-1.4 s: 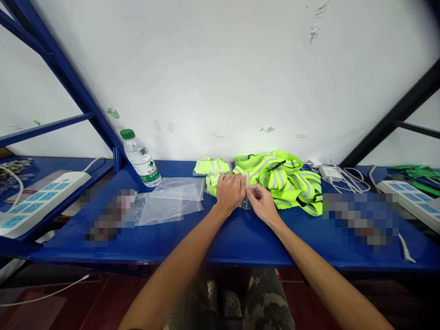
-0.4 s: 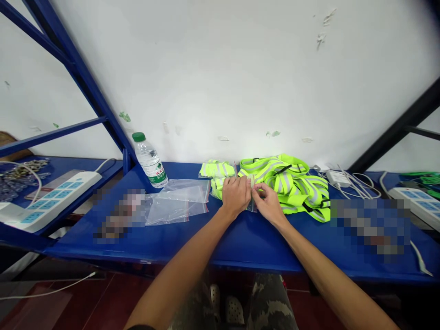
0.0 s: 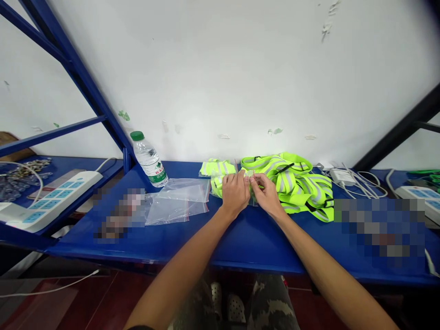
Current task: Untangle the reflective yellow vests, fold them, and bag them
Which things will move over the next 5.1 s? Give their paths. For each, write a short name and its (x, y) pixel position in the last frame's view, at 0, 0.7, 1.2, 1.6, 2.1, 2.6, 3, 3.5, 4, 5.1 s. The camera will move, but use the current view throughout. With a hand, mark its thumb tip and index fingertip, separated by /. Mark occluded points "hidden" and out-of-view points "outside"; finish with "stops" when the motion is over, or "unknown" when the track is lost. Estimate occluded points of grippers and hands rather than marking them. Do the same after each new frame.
folded yellow vest in clear zip bag: (232, 187) (234, 188) (235, 187) (233, 188) (233, 188) (232, 186) (228, 185) (241, 179) (248, 171) (239, 179)
left hand: (247, 179)/(245, 172) (251, 180)/(249, 173) (250, 181)/(250, 176) (249, 179)/(249, 174) (249, 179)/(250, 174) (246, 174)/(246, 171) (240, 173)/(241, 170) (240, 169)/(226, 156) (225, 161)/(232, 166) (221, 169)/(228, 175)
right hand: (250, 180)/(250, 182) (256, 177)/(255, 178) (255, 177)/(253, 179) (254, 184)/(253, 180) (254, 190)/(253, 187) (251, 197)/(253, 200) (247, 199)/(250, 206) (262, 187)/(257, 190) (268, 181)/(267, 182) unknown

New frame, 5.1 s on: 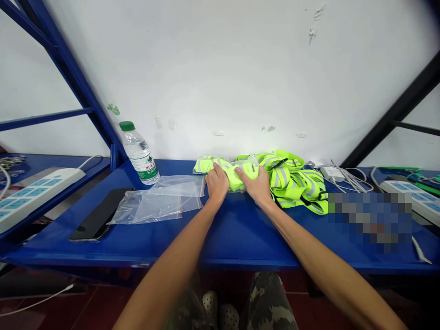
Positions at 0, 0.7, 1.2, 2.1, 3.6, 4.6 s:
folded yellow vest in clear zip bag: (235, 174) (229, 168) (219, 156) stops
reflective yellow strap vest with black buckles: hidden hidden hidden (265, 169) (267, 145) (235, 174)
left hand: (216, 163)/(223, 170) (197, 159)/(199, 159) (215, 161)/(217, 161) (253, 185)/(237, 153) (166, 151)/(162, 151) unknown

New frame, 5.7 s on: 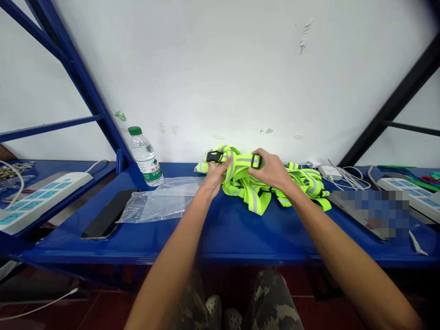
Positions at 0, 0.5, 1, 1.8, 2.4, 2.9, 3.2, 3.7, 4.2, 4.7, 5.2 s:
reflective yellow strap vest with black buckles: (242, 176) (250, 163) (259, 176) (260, 174) (247, 192) (259, 190) (258, 184) (259, 195) (247, 199) (255, 182) (245, 169)
left hand: (231, 159)/(226, 153) (204, 155)/(207, 155) (213, 153)/(218, 147) (210, 150)/(216, 151) (231, 161)/(226, 153) (235, 180)/(234, 153) (230, 143)/(212, 126) (257, 147)/(260, 159) (253, 152)/(259, 142) (210, 140)/(201, 131) (195, 140)/(194, 135)
right hand: (249, 168)/(250, 155) (290, 146)/(297, 131) (296, 130)/(290, 143) (289, 120)/(290, 111) (241, 173)/(241, 165) (274, 173)/(267, 164) (274, 170)/(255, 168) (264, 162)/(253, 158) (246, 177)/(245, 174) (281, 156)/(299, 157) (404, 122)/(378, 112)

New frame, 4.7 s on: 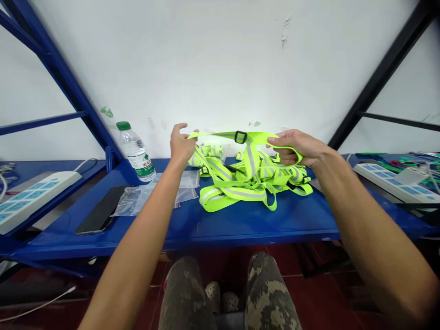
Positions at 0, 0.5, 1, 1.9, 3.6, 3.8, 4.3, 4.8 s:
reflective yellow strap vest with black buckles: (242, 171) (234, 160) (209, 170) (232, 164) (229, 153) (230, 165) (233, 165) (246, 173)
left hand: (200, 134)/(190, 125) (185, 134)/(184, 130) (203, 104)/(200, 116) (161, 131)/(162, 131) (175, 110)/(168, 109) (175, 112)/(172, 114) (199, 161)/(196, 146) (224, 159)/(219, 148)
right hand: (264, 145)/(280, 146) (367, 113)/(347, 104) (225, 204)/(216, 182) (294, 140)/(288, 136) (262, 140)/(260, 122) (264, 157)/(254, 136) (301, 112)/(308, 113) (275, 141)/(274, 137)

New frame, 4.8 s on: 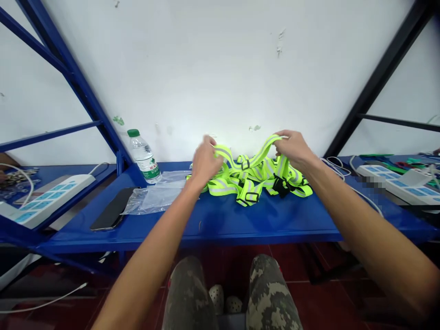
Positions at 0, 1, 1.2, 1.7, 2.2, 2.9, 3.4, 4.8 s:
reflective yellow strap vest with black buckles: (244, 174) (253, 134) (244, 150) (234, 178) (232, 167) (246, 157) (234, 158) (255, 144)
left hand: (223, 161)/(219, 151) (177, 113)/(174, 107) (176, 119)/(169, 114) (224, 168)/(225, 150) (224, 164)/(233, 159) (245, 140)/(245, 125) (231, 134)/(234, 122) (212, 157)/(222, 140)
right hand: (272, 144)/(271, 139) (359, 112)/(362, 99) (352, 131)/(365, 122) (274, 142)/(281, 136) (239, 185)/(234, 168) (253, 129)/(252, 108) (255, 160)/(251, 144) (302, 92)/(302, 101)

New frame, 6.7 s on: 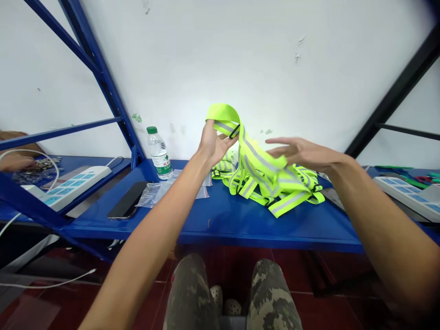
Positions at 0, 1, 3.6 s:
reflective yellow strap vest with black buckles: (256, 165) (279, 172) (237, 172)
left hand: (219, 110)/(229, 116) (253, 190)/(262, 154) (173, 94)/(173, 97)
right hand: (277, 160)/(268, 145) (292, 121)/(305, 113) (244, 175)/(241, 160)

